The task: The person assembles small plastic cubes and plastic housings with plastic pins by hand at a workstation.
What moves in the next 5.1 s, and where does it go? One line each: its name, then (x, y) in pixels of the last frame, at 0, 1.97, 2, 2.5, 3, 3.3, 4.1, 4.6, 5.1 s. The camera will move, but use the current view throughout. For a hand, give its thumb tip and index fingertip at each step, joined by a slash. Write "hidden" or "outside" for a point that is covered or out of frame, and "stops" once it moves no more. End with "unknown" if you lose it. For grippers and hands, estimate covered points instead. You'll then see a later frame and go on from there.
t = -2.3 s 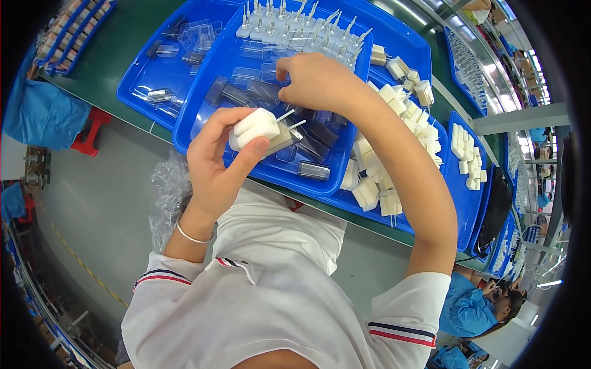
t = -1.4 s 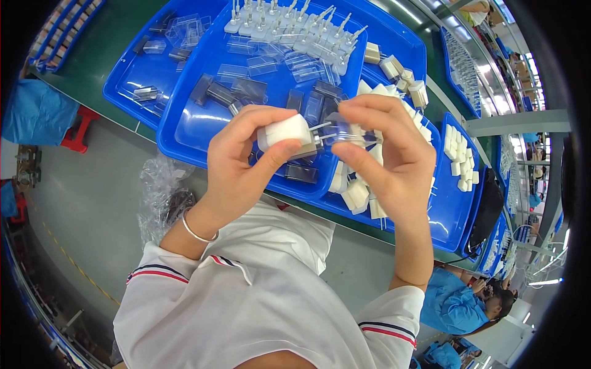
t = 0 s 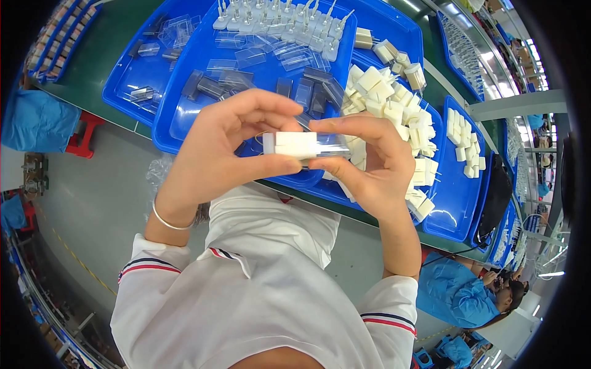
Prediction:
white cube pair with pins: (294, 146) (401, 37) stops
white cube pair with pins: hidden (252, 112) (250, 109) (239, 114) (280, 134) (285, 133) (289, 151) (310, 164) (295, 164)
clear plastic housing: hidden hidden hidden (317, 59) (346, 118) (327, 129) (331, 150) (342, 153) (325, 111)
left hand: (294, 165)/(296, 118) (252, 129)/(244, 90) (245, 127)/(233, 86) (237, 120)/(229, 96) (286, 137)/(281, 121) (295, 144)/(287, 116) (299, 159)/(278, 124) (291, 163)/(278, 134) (287, 185)/(295, 171)
right hand: (316, 162)/(330, 131) (309, 64)/(307, 46) (303, 67)/(299, 50) (310, 89)/(312, 54) (332, 142)/(344, 99) (311, 150)/(324, 114) (307, 171)/(325, 141) (311, 183)/(328, 152) (299, 124)/(300, 135)

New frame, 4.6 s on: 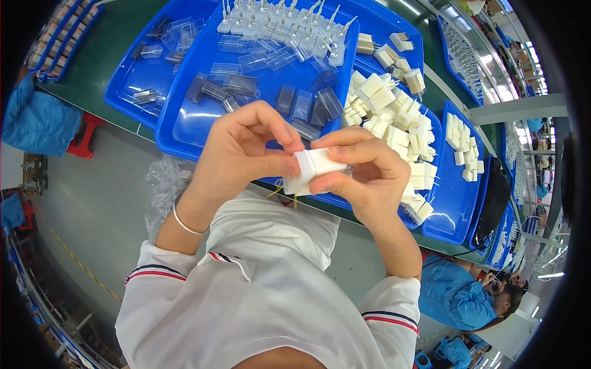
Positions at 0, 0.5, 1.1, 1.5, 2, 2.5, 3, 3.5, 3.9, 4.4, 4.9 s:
white cube pair with pins: (312, 169) (296, 168) (243, 132) (245, 129) (290, 147) (306, 153) (308, 149) (297, 164) (303, 173) (337, 184) (414, 56)
clear plastic housing: (344, 159) (327, 116) (312, 85) (303, 77) stops
smoky transparent plastic housing: (330, 102) (330, 102) (322, 108) (317, 111) (328, 146) (342, 151) (346, 151) (333, 167) (344, 171) (360, 181) hidden
left hand: (294, 168)/(282, 139) (289, 189)/(297, 176) (241, 137)/(237, 113) (240, 135)/(233, 110) (290, 159)/(288, 135) (307, 166)/(308, 138) (313, 160)/(316, 132) (305, 164)/(308, 151) (275, 186)/(290, 145) (331, 181)/(325, 167) (370, 178)/(372, 153)
right hand: (313, 187)/(330, 157) (302, 130)/(303, 141) (310, 90)/(311, 75) (314, 120)/(316, 84) (333, 160)/(325, 137) (336, 171)/(338, 147) (340, 171)/(346, 145) (328, 180)/(337, 163) (331, 187)/(339, 169) (348, 201)/(361, 182) (425, 53)/(426, 50)

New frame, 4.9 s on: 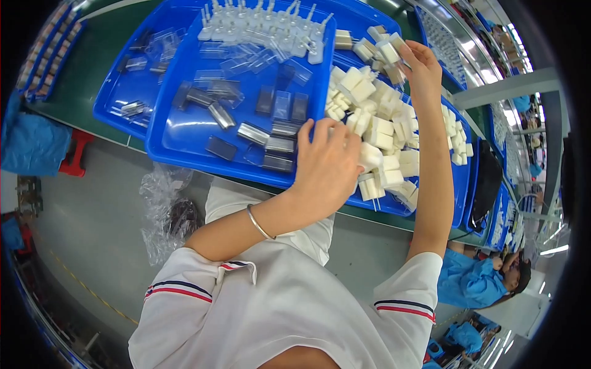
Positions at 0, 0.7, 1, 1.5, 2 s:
white cube pair with pins: (392, 48) (367, 37) stops
clear plastic housing: (284, 77) (287, 53) (302, 121) (309, 128) (318, 153)
white cube pair with pins: (368, 158) (242, 133) (254, 132) (265, 141) (270, 158)
left hand: (358, 169)/(357, 145) (265, 146)/(189, 76) (279, 149)/(206, 72) (295, 159)/(245, 86) (284, 164)/(262, 138)
right hand: (402, 44)/(403, 41) (302, 68)/(288, 51) (315, 140)/(316, 115) (312, 151)/(319, 127) (315, 177)/(328, 154)

